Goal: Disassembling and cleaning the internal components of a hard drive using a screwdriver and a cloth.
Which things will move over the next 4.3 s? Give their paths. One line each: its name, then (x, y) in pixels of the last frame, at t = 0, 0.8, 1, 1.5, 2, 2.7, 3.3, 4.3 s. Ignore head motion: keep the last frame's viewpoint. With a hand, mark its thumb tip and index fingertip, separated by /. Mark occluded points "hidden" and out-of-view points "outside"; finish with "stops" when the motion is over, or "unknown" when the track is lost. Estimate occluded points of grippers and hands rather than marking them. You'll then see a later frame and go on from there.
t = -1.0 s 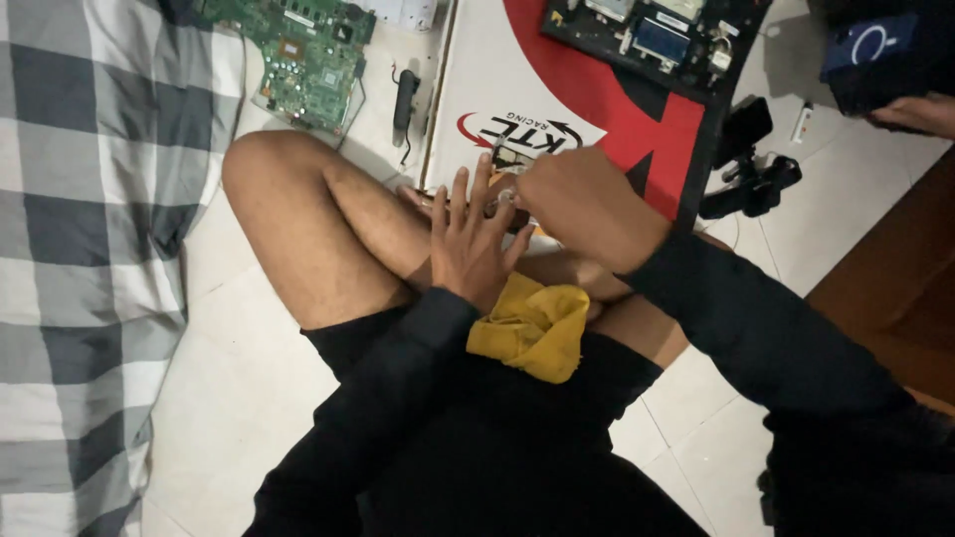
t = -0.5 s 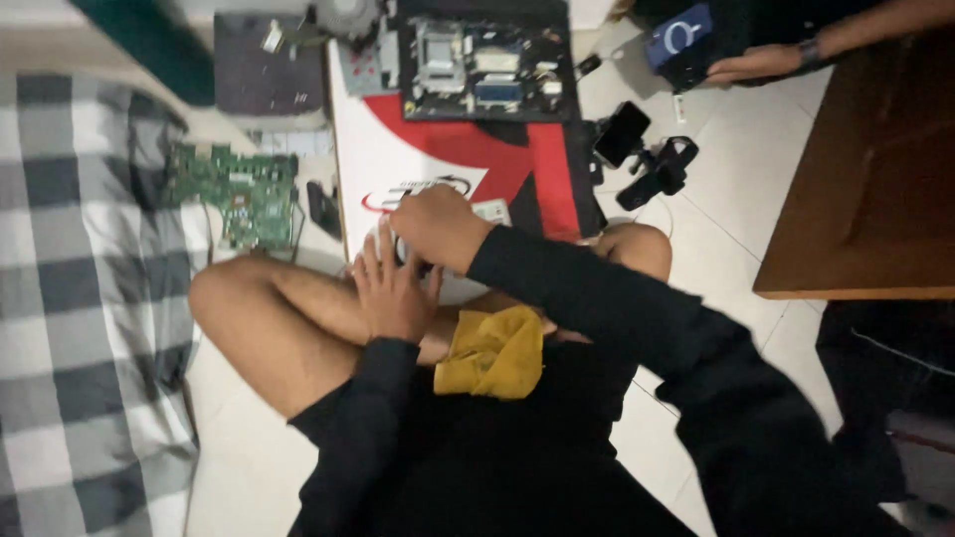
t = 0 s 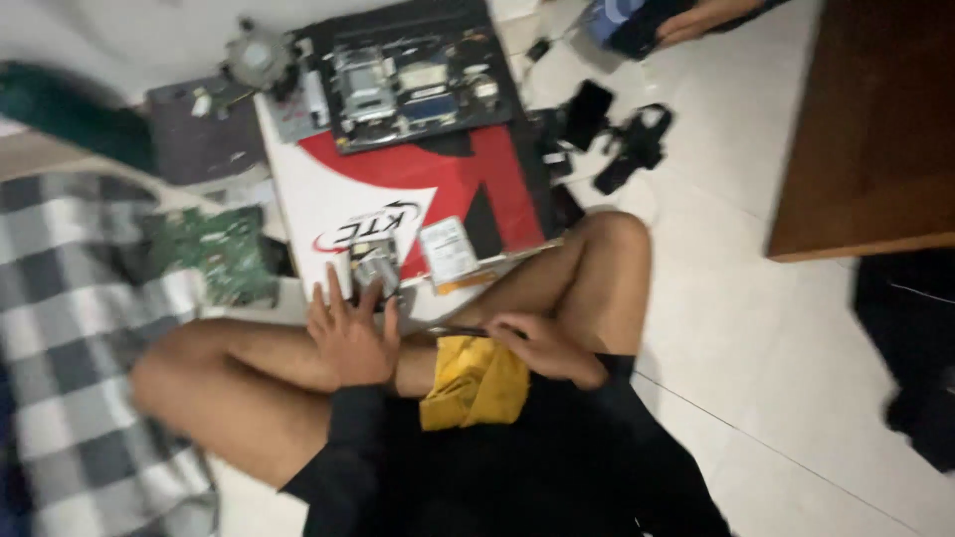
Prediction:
yellow cloth: (476, 382) (476, 382) (476, 382) (476, 382) (476, 382) (476, 382) (400, 308) (339, 447)
thin black screwdriver: (475, 331) (488, 333) (488, 331) (492, 328) (494, 322) (497, 326) (510, 307) (511, 308)
left hand: (394, 301)/(378, 286) (381, 297)/(377, 305) (392, 294)/(378, 280) (393, 293)/(371, 268) (383, 290)/(370, 274) (390, 326)/(394, 332) (376, 312)/(368, 305) (234, 460)/(237, 465)
right hand: (490, 322)/(485, 339) (501, 331)/(495, 347) (502, 332)/(496, 346) (505, 328)/(504, 344) (510, 326)/(507, 344) (512, 330)/(510, 345) (510, 300)/(512, 319) (518, 310)/(516, 325)

